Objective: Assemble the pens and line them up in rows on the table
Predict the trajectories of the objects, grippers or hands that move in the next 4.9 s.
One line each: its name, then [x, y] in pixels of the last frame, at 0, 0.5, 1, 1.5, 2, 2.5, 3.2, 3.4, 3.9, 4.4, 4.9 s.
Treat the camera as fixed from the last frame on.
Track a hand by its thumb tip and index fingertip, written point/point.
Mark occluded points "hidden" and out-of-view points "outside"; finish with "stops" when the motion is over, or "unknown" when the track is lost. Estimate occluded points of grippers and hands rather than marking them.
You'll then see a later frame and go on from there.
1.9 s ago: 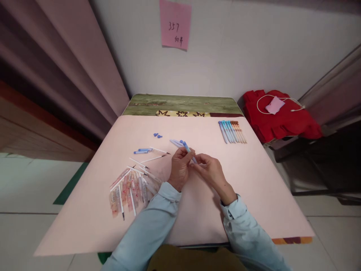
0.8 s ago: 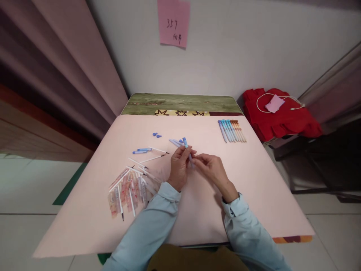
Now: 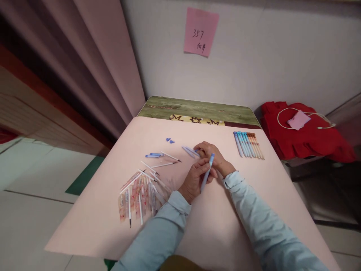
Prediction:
light blue pen: [207, 172] [208, 171] [210, 167] [211, 168] [204, 163] [198, 158] [228, 141] [236, 137] [236, 138] [236, 143] [236, 143]
small blue pen topper: [202, 150] [204, 149] [217, 147] [215, 149] [201, 146] [192, 145] [225, 129] [233, 127] [233, 131] stops
left hand: [212, 163]/[214, 163] [212, 163]/[215, 162] [215, 161]/[216, 160] [216, 162]/[216, 160] [208, 158]/[206, 156] [202, 156]/[200, 155] [212, 163]/[205, 157] [213, 164]/[207, 158] [220, 202]/[218, 203] [202, 195]/[202, 195] [202, 201]/[204, 203]
right hand: [201, 152]/[194, 150] [207, 152]/[204, 147] [217, 147]/[213, 143] [216, 151]/[213, 146] [217, 152]/[214, 151] [204, 171]/[204, 170] [232, 154]/[232, 154] [240, 147]/[239, 148] [240, 146]/[240, 146] [232, 143]/[233, 145] [209, 156]/[212, 163]

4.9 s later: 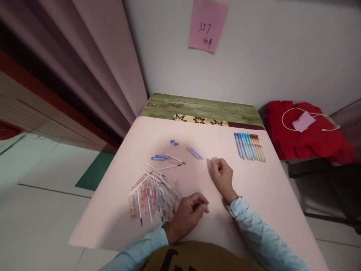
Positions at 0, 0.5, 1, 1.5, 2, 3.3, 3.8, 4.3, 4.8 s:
blue pen upper section with clip: [158, 159] [158, 159] [158, 159] [159, 160] [159, 162] [173, 193] [144, 200] [133, 192] [157, 155]
blue pen upper section with clip: [162, 157] [162, 157] [162, 157] [162, 157] [162, 157] [162, 157] [162, 157] [161, 158] [198, 175]
left hand: [207, 205]/[208, 206] [210, 209]/[211, 210] [166, 180]/[166, 178] [156, 163]/[159, 160] [156, 164]/[158, 163] [173, 192]/[173, 191] [145, 197]/[146, 196] [135, 190]/[137, 189] [157, 159]/[157, 159]
right hand: [213, 161]/[215, 167] [215, 161]/[217, 168] [206, 162]/[207, 166] [193, 166]/[192, 167] [204, 161]/[203, 164] [188, 198]/[187, 193] [179, 164]/[178, 165] [164, 159]/[165, 157] [201, 175]/[199, 173]

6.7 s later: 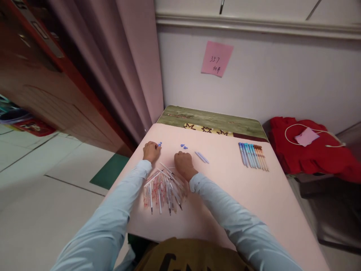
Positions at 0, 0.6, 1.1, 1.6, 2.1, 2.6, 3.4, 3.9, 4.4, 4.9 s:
blue pen upper section with clip: hidden hidden [175, 145] [200, 172] [198, 178] [193, 184] [174, 177] [178, 178] [190, 180] [192, 179]
right hand: [179, 158]/[178, 159] [202, 160]/[200, 161] [212, 169]/[210, 169] [215, 173]/[213, 171] [205, 181]/[203, 179] [199, 184]/[197, 179] [178, 163]/[179, 166] [190, 168]/[191, 169] [198, 182]/[198, 182] [210, 175]/[208, 178]

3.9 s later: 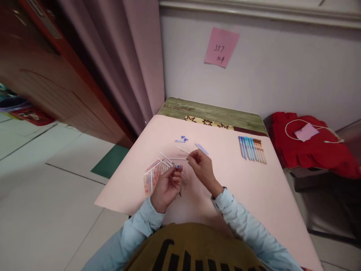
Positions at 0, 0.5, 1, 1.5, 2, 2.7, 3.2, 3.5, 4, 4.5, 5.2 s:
blue pen upper section with clip: [177, 167] [189, 169] [191, 168] [192, 167] [180, 161] [176, 160] [175, 158] [169, 157] [173, 161] [182, 165] [185, 165]
light blue pen barrel: [203, 148] [203, 148] [203, 148] [203, 148] [203, 148] [203, 147] [204, 148] [205, 147] [210, 146] stops
left hand: [177, 169]/[179, 167] [185, 168]/[187, 168] [188, 166]/[189, 167] [194, 168]/[191, 166] [177, 161]/[179, 161] [173, 161]/[175, 160] [172, 158]/[174, 157] [165, 158]/[168, 156] [171, 161]/[173, 159] [183, 161]/[183, 160] [189, 159]/[185, 162]
right hand: [189, 157]/[190, 158] [197, 170]/[197, 169] [208, 164]/[207, 167] [204, 167]/[203, 171] [208, 169]/[206, 169] [205, 151]/[205, 149] [205, 153]/[207, 152] [204, 149]/[205, 149] [190, 149]/[189, 149] [192, 159]/[191, 160] [205, 162]/[203, 165]

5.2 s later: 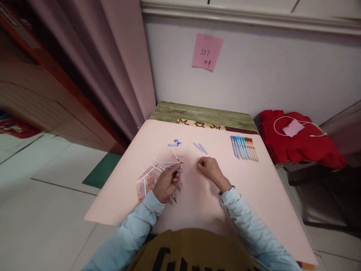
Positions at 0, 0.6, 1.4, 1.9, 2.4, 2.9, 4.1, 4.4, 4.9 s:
blue pen upper section with clip: [178, 170] [164, 172] [174, 171] [172, 166] [177, 163] [177, 165] [180, 164] [182, 165] [184, 164]
light blue pen barrel: [202, 148] [202, 148] [202, 148] [208, 152] [199, 173] stops
white ink refill: [176, 157] [177, 162] [179, 169] [177, 164] [183, 162] [182, 163] [195, 166] hidden hidden
left hand: [181, 164]/[178, 167] [166, 166]/[164, 168] [176, 165]/[175, 167] [172, 162]/[172, 162] [178, 159]/[177, 159] [180, 160]/[178, 161] [182, 165]/[182, 160] [187, 166]/[185, 162] [190, 165]/[187, 165]
right hand: [198, 165]/[196, 168] [177, 160]/[178, 161] [194, 165]/[193, 168] [210, 158]/[209, 159] [205, 181]/[204, 182] [206, 183]/[204, 184] [209, 182]/[207, 180] [208, 183]/[205, 182] [209, 181]/[210, 179]

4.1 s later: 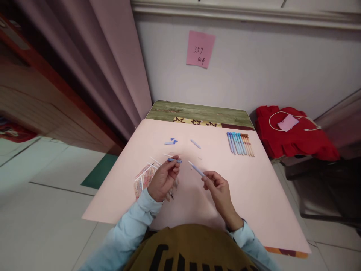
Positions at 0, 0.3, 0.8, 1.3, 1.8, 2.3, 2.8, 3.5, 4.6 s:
blue pen upper section with clip: [175, 160] [177, 161] [178, 160] [180, 160] [179, 160] [179, 160] [178, 160] [179, 162] [182, 162]
light blue pen barrel: [198, 171] [194, 171] [195, 170] [196, 171] [193, 172] [193, 172] [193, 175] [192, 174] [193, 180]
left hand: [177, 162]/[176, 157] [181, 162]/[180, 159] [184, 161]/[181, 162] [186, 163]/[186, 164] [185, 163]/[185, 162] [185, 163]/[186, 163] [185, 163]/[185, 163] [185, 165]/[185, 164] [190, 170]/[190, 172]
right hand: [204, 177]/[202, 175] [202, 178]/[200, 178] [203, 176]/[205, 175] [204, 178]/[204, 179] [202, 177]/[200, 181] [201, 179]/[201, 183] [197, 181]/[200, 179] [199, 179]/[195, 187] [197, 180]/[191, 189]

